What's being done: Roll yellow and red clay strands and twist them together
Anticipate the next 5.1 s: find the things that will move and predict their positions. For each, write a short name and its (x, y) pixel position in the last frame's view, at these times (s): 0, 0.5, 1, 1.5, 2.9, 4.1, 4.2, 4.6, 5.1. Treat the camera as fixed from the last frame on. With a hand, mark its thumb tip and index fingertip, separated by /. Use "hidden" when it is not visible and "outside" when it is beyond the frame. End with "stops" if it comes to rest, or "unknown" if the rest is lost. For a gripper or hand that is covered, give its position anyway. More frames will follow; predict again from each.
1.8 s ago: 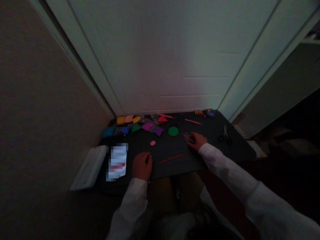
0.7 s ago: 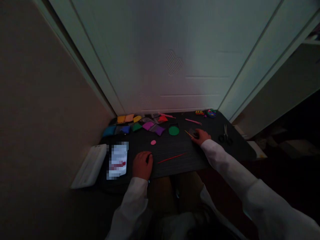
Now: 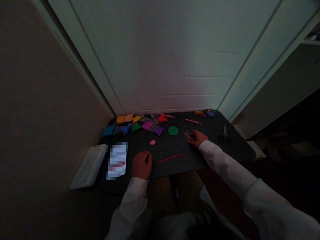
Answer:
clear plastic rolling plate: (189, 135) (189, 136) (192, 132) (195, 139) (196, 138) (214, 136) stops
left hand: (151, 156)/(152, 153) (152, 156)/(152, 153) (152, 156)/(152, 153) (152, 156)/(153, 153) (152, 156)/(152, 153) (136, 154)/(129, 147) (132, 152)/(124, 146) (129, 154)/(114, 146) (125, 169)/(104, 165)
right hand: (190, 140)/(193, 131) (190, 140)/(192, 130) (191, 138)/(194, 129) (195, 144)/(197, 133) (196, 142)/(198, 133) (212, 138)/(217, 132) stops

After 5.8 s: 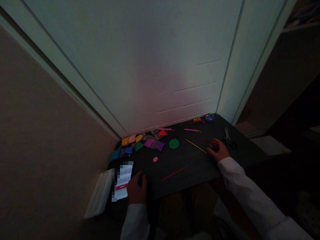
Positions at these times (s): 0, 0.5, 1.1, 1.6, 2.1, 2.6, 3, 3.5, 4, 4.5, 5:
clear plastic rolling plate: (210, 145) (210, 145) (210, 146) (210, 146) (210, 146) (202, 149) (199, 148) stops
left hand: (145, 177)/(141, 172) (151, 175)/(149, 173) stops
right hand: (208, 149)/(213, 139) (208, 149)/(213, 140) (208, 149)/(213, 140) (208, 149)/(212, 140) (208, 149)/(212, 141) (202, 154)/(202, 146) (200, 154)/(199, 147) stops

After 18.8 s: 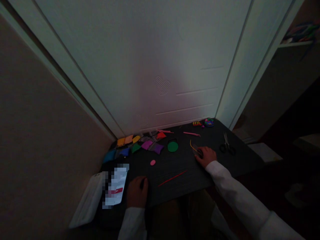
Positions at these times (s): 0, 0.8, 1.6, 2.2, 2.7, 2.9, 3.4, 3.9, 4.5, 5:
thin yellow clay strand: (195, 150) (194, 151) (190, 146) (187, 147) (190, 146) (187, 147) (188, 145) (190, 146) (193, 148) (192, 149)
clear plastic rolling plate: (197, 151) (198, 147) (189, 145) (187, 148) (189, 143) (186, 147) (187, 143) (189, 139) (195, 149) (192, 153)
right hand: (196, 156)/(198, 149) (197, 153)/(199, 146) (189, 150)/(190, 144) (187, 153)/(188, 145) (188, 149)/(190, 142) (186, 151)/(187, 143) (186, 149)/(189, 142) (189, 144)/(192, 137) (194, 155)/(196, 146) (192, 157)/(194, 148)

